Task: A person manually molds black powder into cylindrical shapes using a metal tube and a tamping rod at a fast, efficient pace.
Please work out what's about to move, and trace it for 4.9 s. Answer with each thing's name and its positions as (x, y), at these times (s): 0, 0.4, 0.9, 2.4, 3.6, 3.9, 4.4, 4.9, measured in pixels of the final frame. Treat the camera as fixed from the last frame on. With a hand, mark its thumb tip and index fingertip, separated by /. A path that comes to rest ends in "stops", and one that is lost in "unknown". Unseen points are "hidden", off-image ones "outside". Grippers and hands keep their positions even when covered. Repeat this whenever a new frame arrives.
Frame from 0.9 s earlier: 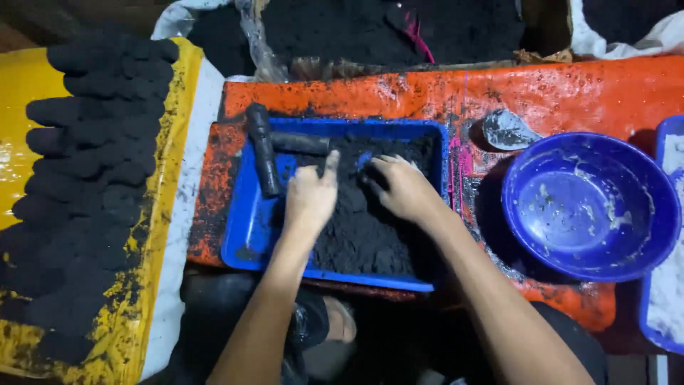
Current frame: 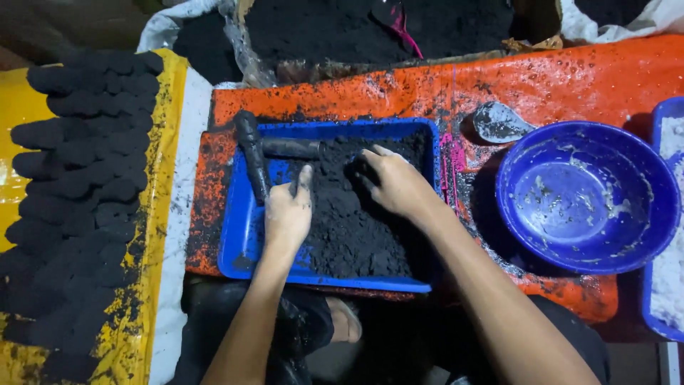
handful of damp black powder: (344, 198) (330, 183) (308, 177) (362, 189) (374, 165) (382, 167) (358, 174) (312, 192)
left hand: (306, 172)/(314, 206) (316, 190)/(301, 170) (299, 162)/(281, 144) (356, 217)/(358, 185) (377, 199)/(372, 150) (370, 190)/(376, 172) (376, 174)/(365, 177) (308, 191)/(303, 173)
right hand: (375, 190)/(362, 153) (356, 172)/(347, 162) (333, 218)/(319, 183) (369, 160)/(379, 139) (371, 135)/(374, 110) (370, 137)/(377, 101) (356, 141)/(361, 127) (333, 242)/(329, 185)

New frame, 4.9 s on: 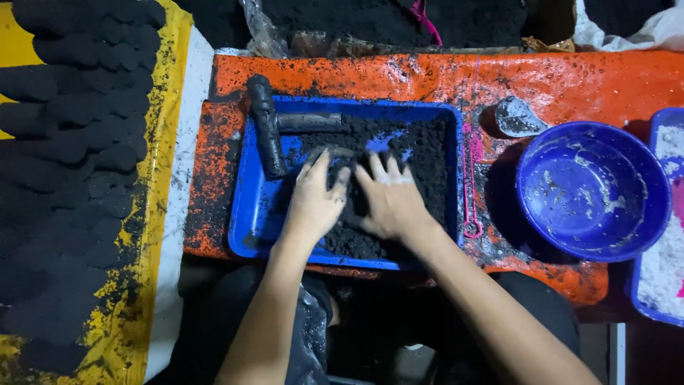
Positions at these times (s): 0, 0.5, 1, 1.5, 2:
handful of damp black powder: (342, 173) (335, 145) (361, 129) (371, 147) (370, 157)
left hand: (344, 172)/(336, 153) (338, 133)/(342, 123) (369, 135)/(354, 116) (391, 153)/(382, 123) (389, 160)/(385, 158)
right hand: (359, 226)/(355, 168) (347, 199)/(344, 171) (361, 134)/(364, 117) (393, 129)/(377, 134) (383, 138)/(382, 140)

